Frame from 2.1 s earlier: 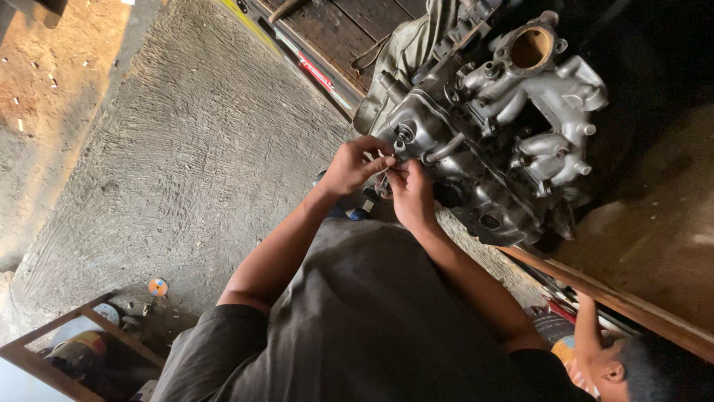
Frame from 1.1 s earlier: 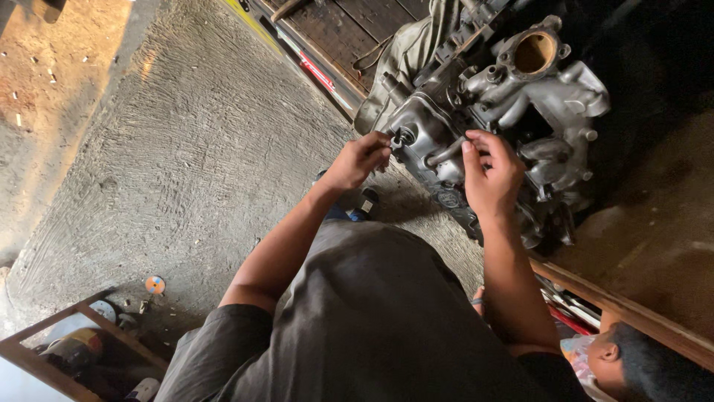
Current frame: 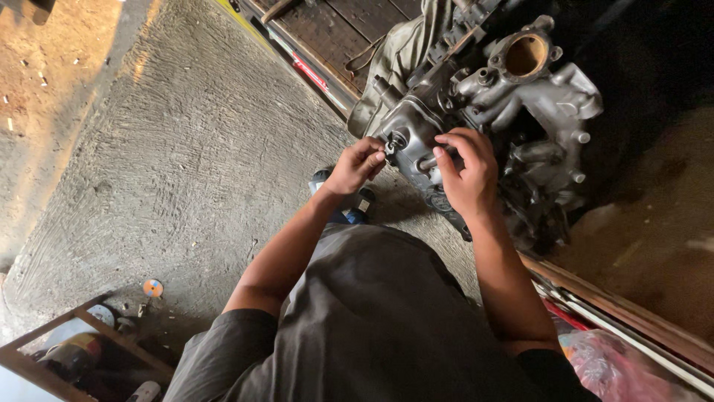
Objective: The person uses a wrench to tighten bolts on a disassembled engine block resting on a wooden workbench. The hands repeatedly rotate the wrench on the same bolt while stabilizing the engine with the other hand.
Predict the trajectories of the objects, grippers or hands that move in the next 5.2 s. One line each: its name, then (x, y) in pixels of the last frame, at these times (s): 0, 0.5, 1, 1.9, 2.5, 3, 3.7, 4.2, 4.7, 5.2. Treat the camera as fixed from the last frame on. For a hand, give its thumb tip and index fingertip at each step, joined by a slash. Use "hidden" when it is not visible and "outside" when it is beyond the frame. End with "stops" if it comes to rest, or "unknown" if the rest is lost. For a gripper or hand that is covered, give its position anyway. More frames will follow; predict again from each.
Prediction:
small metal wrench: (384, 157) (385, 158) (393, 159) (380, 140) (381, 187) (374, 175) (359, 163) (387, 180) (396, 155) (385, 184)
left hand: (382, 155)/(383, 155) (384, 155)/(382, 157) (392, 158)/(391, 162) (380, 138)/(381, 140) (365, 126)/(370, 125) (379, 137)/(393, 86) (375, 139)/(394, 84) (376, 139)/(391, 82) (375, 136)/(392, 83) (380, 134)/(393, 79)
right hand: (437, 148)/(440, 138) (437, 149)/(441, 140) (439, 148)/(443, 139) (426, 172)/(433, 156) (380, 192)/(382, 182) (369, 185)/(366, 184) (361, 165)/(360, 158) (386, 184)/(389, 183) (407, 175)/(406, 166) (378, 190)/(377, 185)

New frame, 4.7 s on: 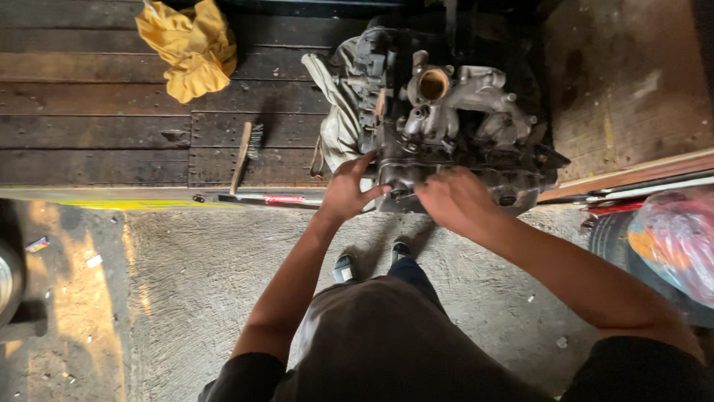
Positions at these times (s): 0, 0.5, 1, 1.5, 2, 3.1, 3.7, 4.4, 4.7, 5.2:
small metal wrench: (415, 191) (421, 219) (402, 218) (412, 213) (434, 202) (447, 218) (414, 215) (409, 212) (414, 209) (424, 192)
right hand: (436, 198)/(429, 192) (420, 226)/(415, 224) (402, 224)/(399, 221) (412, 218)/(413, 211) (437, 207)/(441, 202) (454, 227)/(447, 222) (417, 222)/(414, 218) (409, 218)/(409, 214) (416, 217)/(418, 209) (431, 193)/(429, 187)

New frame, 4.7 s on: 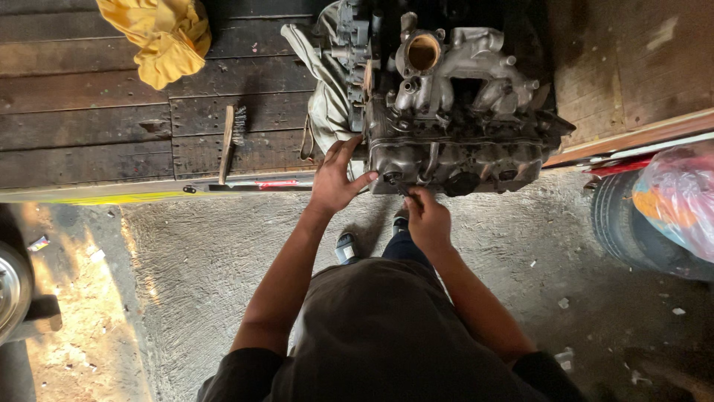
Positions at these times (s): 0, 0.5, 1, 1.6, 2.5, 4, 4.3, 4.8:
small metal wrench: (406, 192) (414, 174) (436, 180) (397, 206) (397, 198) (394, 207) (392, 200) (396, 199)
right hand: (408, 200)/(410, 192) (422, 175)/(419, 169) (448, 185)/(442, 179) (398, 211)/(397, 208) (399, 204)/(398, 197) (399, 217)/(398, 214) (394, 210)/(393, 206) (397, 207)/(396, 204)

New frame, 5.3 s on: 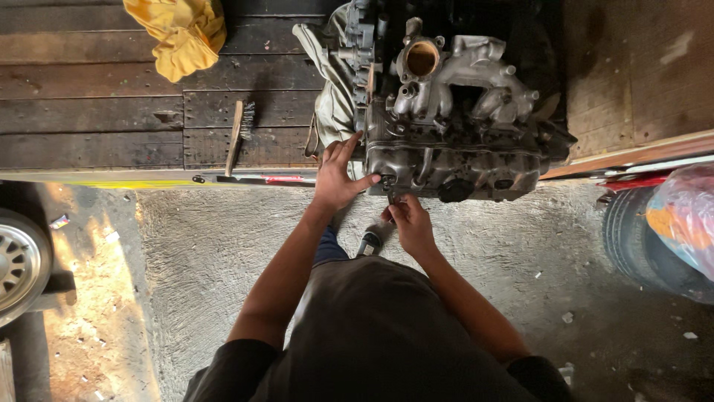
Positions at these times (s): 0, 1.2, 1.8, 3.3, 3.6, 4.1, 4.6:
small metal wrench: (392, 200) (402, 195) (406, 180) (407, 192) (413, 183) (414, 176) (406, 200)
right hand: (392, 207)/(391, 203) (404, 203)/(406, 197) (414, 183)/(413, 181) (404, 199)/(407, 194) (419, 188)/(424, 182) (423, 178)/(425, 174) (409, 208)/(407, 204)

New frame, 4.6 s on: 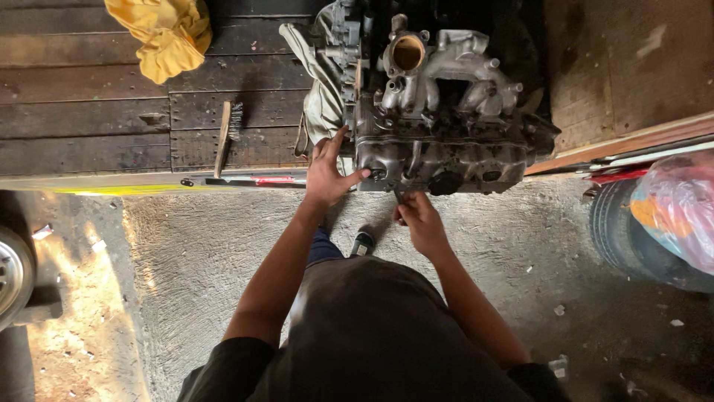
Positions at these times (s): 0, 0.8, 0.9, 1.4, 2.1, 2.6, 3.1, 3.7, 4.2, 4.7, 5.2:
small metal wrench: (398, 199) (382, 199) (382, 199) (381, 198) (400, 178) (404, 174) (399, 194) (391, 196) (388, 192) (373, 202) (382, 199)
right hand: (401, 206)/(399, 202) (384, 205)/(382, 202) (383, 204)/(382, 202) (380, 202)/(379, 198) (405, 179)/(410, 177) (417, 177)/(421, 171) (407, 203)/(407, 196) (394, 203)/(396, 199) (390, 198)/(392, 196) (371, 207)/(367, 205) (384, 205)/(384, 205)

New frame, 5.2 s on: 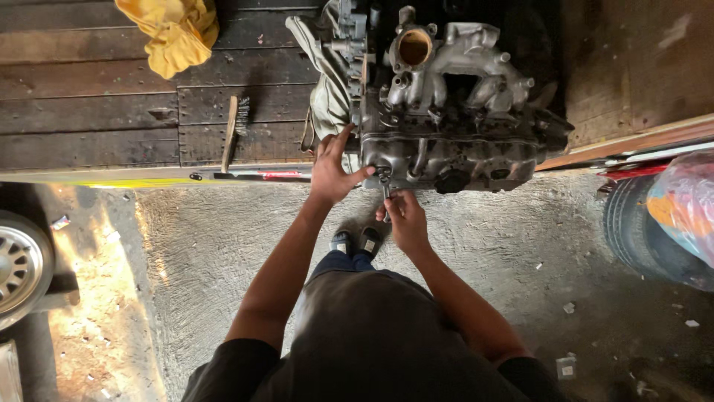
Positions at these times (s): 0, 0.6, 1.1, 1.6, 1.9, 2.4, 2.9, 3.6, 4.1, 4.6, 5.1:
small metal wrench: (386, 194) (398, 175) (402, 197) (392, 198) (392, 195) (385, 198) (410, 180) (405, 195) (390, 198) (393, 193) (409, 186)
right hand: (387, 201)/(388, 201) (411, 177)/(413, 176) (408, 207)/(410, 203) (394, 203)/(393, 199) (394, 204)/(396, 199) (385, 205)/(385, 200) (413, 188)/(416, 183) (405, 204)/(402, 200) (391, 203)/(388, 198) (393, 200)/(391, 195) (416, 193)/(420, 187)

